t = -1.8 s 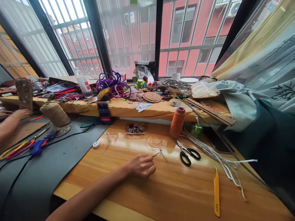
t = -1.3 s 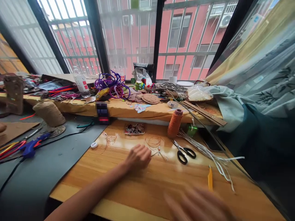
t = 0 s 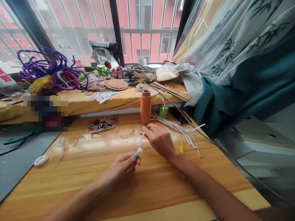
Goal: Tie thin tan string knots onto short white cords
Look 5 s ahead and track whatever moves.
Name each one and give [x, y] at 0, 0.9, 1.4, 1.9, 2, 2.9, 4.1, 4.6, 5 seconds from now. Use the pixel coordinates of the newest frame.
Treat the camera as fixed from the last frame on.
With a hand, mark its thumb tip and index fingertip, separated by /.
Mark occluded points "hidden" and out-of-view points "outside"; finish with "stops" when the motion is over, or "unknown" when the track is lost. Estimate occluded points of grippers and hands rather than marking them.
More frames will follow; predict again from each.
short white cord with tan string knots: [141, 144] [119, 133] [120, 134] [120, 134] [120, 134] [127, 135] [130, 138] stops
yellow craft knife: [182, 152] [138, 144] [132, 147] [130, 147] [130, 147] [135, 148] [139, 149] stops
left hand: [138, 154]/[139, 163] [124, 139]/[125, 140] [124, 139]/[124, 140] [125, 139]/[124, 141] [125, 140]/[124, 141] [129, 144]/[130, 142] [128, 147]/[134, 143] stops
right hand: [145, 131]/[144, 125] [141, 148]/[136, 142] [138, 149]/[133, 145] [138, 150]/[133, 144] [138, 150]/[133, 144] [139, 147]/[138, 146] [142, 146]/[141, 152] [145, 146]/[143, 148] [142, 146]/[141, 149]

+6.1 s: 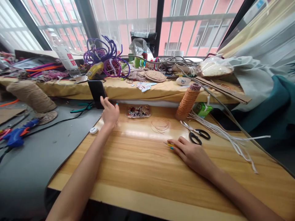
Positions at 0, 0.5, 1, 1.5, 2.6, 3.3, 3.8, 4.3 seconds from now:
short white cord with tan string knots: hidden hidden [168, 130] [190, 127] [167, 124] [174, 126] [166, 124] [159, 121]
yellow craft knife: [171, 145] [171, 144] [210, 126] [220, 125] [187, 132] [191, 129] [185, 132] [168, 135]
left hand: [120, 104]/[112, 98] [107, 102]/[102, 96] [166, 130]/[167, 129] [185, 126]/[185, 127] [159, 120]/[157, 119] [157, 121]/[161, 130] [169, 135]/[167, 137] [163, 129]/[161, 131]
right hand: [174, 148]/[169, 141] [174, 147]/[169, 141] [206, 126]/[202, 121] [217, 125]/[213, 120] [178, 129]/[175, 135] [183, 131]/[183, 135] [179, 128]/[179, 124] [172, 139]/[166, 133]

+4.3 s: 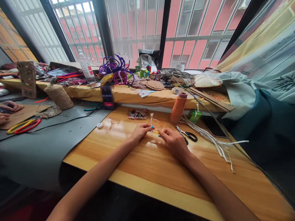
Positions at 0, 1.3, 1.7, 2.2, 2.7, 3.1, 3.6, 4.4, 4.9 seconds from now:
short white cord with tan string knots: [152, 121] [153, 122] [153, 121] [155, 124] [157, 125] [156, 124] [154, 122] stops
left hand: [154, 127]/[154, 129] [155, 129]/[156, 131] [155, 129]/[156, 130] [157, 133]/[158, 131] [157, 135]/[160, 131] [157, 131]/[159, 131] [154, 129]/[156, 131] [153, 129]/[155, 131] [154, 129]/[153, 134]
right hand: [162, 136]/[157, 131] [162, 135]/[160, 133] [162, 135]/[160, 134] [164, 135]/[160, 134] [165, 136]/[163, 139] [165, 136]/[162, 139] [163, 136]/[161, 136] [162, 135]/[162, 134] [161, 135]/[161, 133]

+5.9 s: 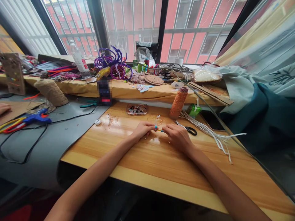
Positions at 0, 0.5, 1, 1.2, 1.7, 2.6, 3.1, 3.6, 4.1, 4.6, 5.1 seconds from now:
short white cord with tan string knots: [157, 121] [161, 122] [161, 122] [155, 118] [156, 135] [159, 135] [160, 136] [158, 134] stops
yellow craft knife: [161, 130] [164, 129] [164, 129] [168, 123] [168, 131] [164, 132] [164, 133] [164, 131] [163, 131] [165, 131] [170, 126]
left hand: [157, 127]/[159, 129] [159, 130]/[162, 127] [158, 129]/[160, 128] [156, 125]/[156, 126] [158, 132]/[157, 137] [157, 130]/[158, 131] [159, 131]/[161, 132] [158, 131]/[160, 132] [158, 130]/[157, 131] [159, 132]/[159, 130] [158, 128]/[157, 128]
right hand: [165, 130]/[164, 133] [166, 128]/[165, 131] [168, 129]/[166, 132] [170, 125]/[170, 125] [168, 130]/[163, 126] [160, 134]/[162, 141] [159, 135]/[159, 140] [159, 134]/[159, 139] [158, 135]/[156, 138] [159, 133]/[156, 136] [162, 128]/[163, 124]

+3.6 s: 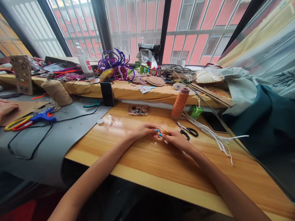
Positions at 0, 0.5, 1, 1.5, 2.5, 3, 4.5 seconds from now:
yellow craft knife: [165, 132] [164, 132] [166, 132] [171, 126] [170, 128] [167, 131] [166, 131]
right hand: [160, 134]/[160, 139] [159, 135]/[157, 138] [160, 134]/[157, 136] [163, 129]/[164, 124] [162, 132]/[159, 128] [159, 137]/[156, 131] [160, 136]/[157, 131]

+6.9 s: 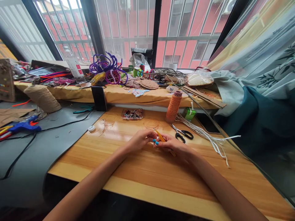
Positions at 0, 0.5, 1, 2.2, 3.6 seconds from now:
short white cord with tan string knots: [155, 143] [155, 140] [157, 134] [154, 132] [154, 131]
yellow craft knife: [161, 137] [162, 135] [164, 130] stops
left hand: [155, 140]/[156, 140] [154, 137]/[158, 134] [155, 131]/[153, 131] [154, 129]/[154, 131] [151, 128]/[150, 129]
right hand: [156, 145]/[154, 141] [158, 141]/[152, 129] [157, 133]/[155, 136] [156, 134]/[155, 136] [158, 132]/[157, 138]

